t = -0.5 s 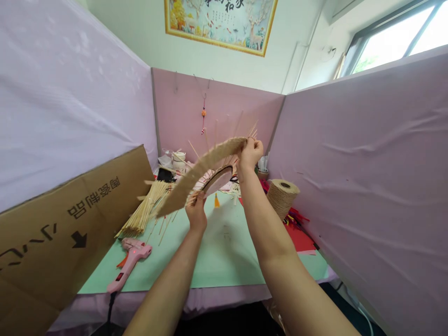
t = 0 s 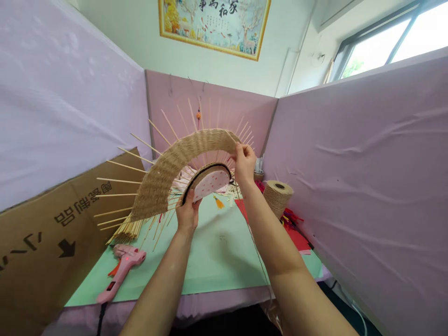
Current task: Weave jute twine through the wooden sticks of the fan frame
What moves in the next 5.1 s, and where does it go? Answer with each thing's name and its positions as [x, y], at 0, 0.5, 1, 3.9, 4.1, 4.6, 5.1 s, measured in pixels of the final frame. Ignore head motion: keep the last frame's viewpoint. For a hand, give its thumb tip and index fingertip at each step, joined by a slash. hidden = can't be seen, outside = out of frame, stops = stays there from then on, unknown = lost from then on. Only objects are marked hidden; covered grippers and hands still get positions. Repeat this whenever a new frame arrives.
woven semicircular fan frame: [190, 163] [209, 150] [232, 183] [223, 194] [225, 200] [226, 196] [224, 201]
jute twine strand: [246, 169] [257, 185] [262, 224] [244, 223] [245, 227] [245, 222] [254, 234]
left hand: [193, 188]/[191, 184] [179, 177]/[185, 175] [197, 198]/[202, 194] [200, 208]/[194, 204] [206, 191]/[204, 182] [223, 174]/[226, 174] [227, 179]/[230, 181]

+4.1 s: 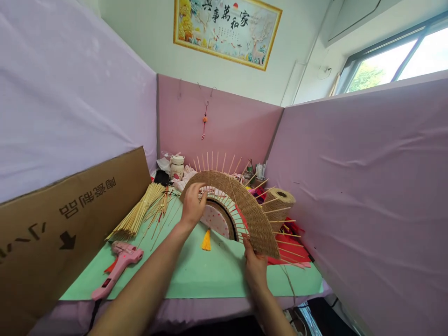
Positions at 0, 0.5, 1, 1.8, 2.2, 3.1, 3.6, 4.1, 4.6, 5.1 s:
jute twine strand: [244, 232] [244, 227] [253, 240] [234, 198] [239, 199] [247, 194] [247, 197] [250, 196] [257, 178] [251, 210]
left hand: [207, 193]/[206, 184] [225, 177]/[228, 178] [229, 183]/[231, 185] [231, 182]/[232, 183] [230, 182]/[232, 185] [229, 185]/[235, 178] [234, 186]/[240, 174] [242, 188]/[240, 182] stops
right hand: [245, 237]/[242, 237] [248, 238]/[253, 254] [256, 267]/[257, 261] [235, 200]/[233, 200] [241, 201]/[238, 203] [250, 196]/[247, 195] [250, 198]/[247, 196] [253, 198]/[249, 198] [260, 176]/[256, 179] [255, 211]/[254, 217]

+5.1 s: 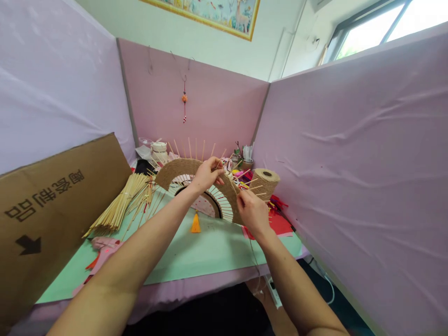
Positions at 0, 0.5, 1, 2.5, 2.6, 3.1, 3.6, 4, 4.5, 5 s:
jute twine strand: [237, 193] [234, 196] [246, 195] [240, 204] [247, 206] [268, 192] [246, 213] [243, 212] [255, 215] [274, 211]
left hand: [225, 170]/[222, 166] [222, 176]/[228, 168] [228, 176]/[227, 159] [240, 186]/[238, 182] [241, 186]/[237, 182] [241, 186]/[238, 182] [239, 186]/[237, 175] [235, 196]/[245, 189] [247, 197]/[248, 189] [247, 197]/[249, 190]
right hand: [241, 194]/[240, 199] [235, 197]/[233, 202] [249, 196]/[245, 197] [243, 208]/[238, 208] [250, 208]/[245, 208] [271, 192]/[267, 195] [247, 217]/[245, 219] [244, 215]/[241, 215] [257, 219]/[253, 216] [278, 212]/[275, 214]

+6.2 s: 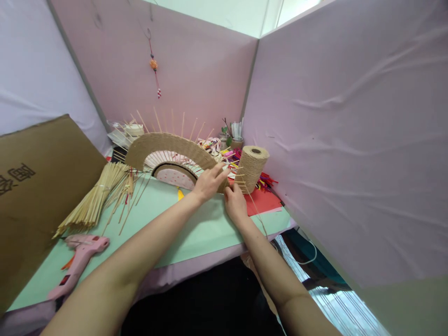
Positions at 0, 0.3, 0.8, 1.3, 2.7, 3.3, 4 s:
jute twine strand: [228, 186] [229, 186] [244, 190] [237, 193] [225, 198] [225, 194] [227, 194]
left hand: [220, 176]/[230, 170] [225, 180]/[231, 174] [222, 179]/[229, 177] [224, 178]/[225, 178] [219, 188]/[223, 185] [223, 187]/[225, 184] [218, 184]/[221, 186]
right hand: [227, 192]/[223, 192] [229, 193]/[224, 193] [246, 191]/[243, 193] [241, 200]/[235, 192] [227, 204]/[224, 194] [227, 204]/[224, 193] [232, 205]/[227, 194]

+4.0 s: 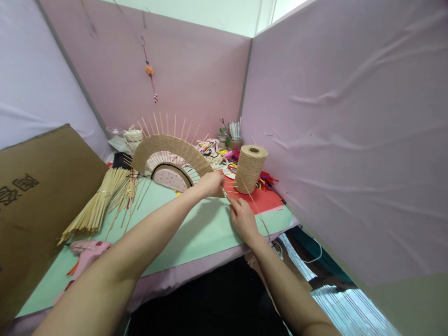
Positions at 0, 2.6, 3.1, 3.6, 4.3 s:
woven semicircular fan frame: [175, 160] [183, 167] [183, 166] [182, 169] [182, 172]
jute twine strand: [227, 195] [227, 191] [223, 199] [227, 199] [237, 198]
right hand: [232, 205]/[226, 195] [227, 188]/[225, 196] [223, 200]/[223, 204] [226, 197]/[227, 201] [235, 200]/[234, 202]

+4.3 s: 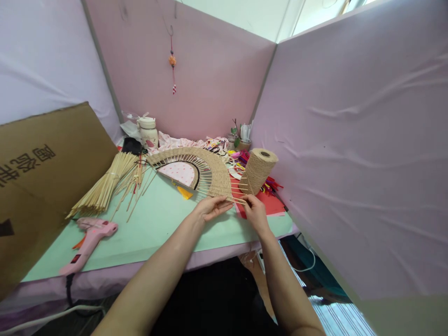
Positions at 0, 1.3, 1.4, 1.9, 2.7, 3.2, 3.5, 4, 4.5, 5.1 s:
jute twine strand: [243, 198] [231, 217] [232, 216] [244, 198] [246, 205] [252, 205] [250, 200] [237, 195] stops
right hand: [241, 199]/[239, 201] [230, 221]/[231, 229] [233, 218]/[235, 226] [240, 195]/[240, 199] [247, 205]/[247, 209] [253, 205]/[252, 210] [250, 199]/[249, 202] [233, 190]/[232, 193] stops

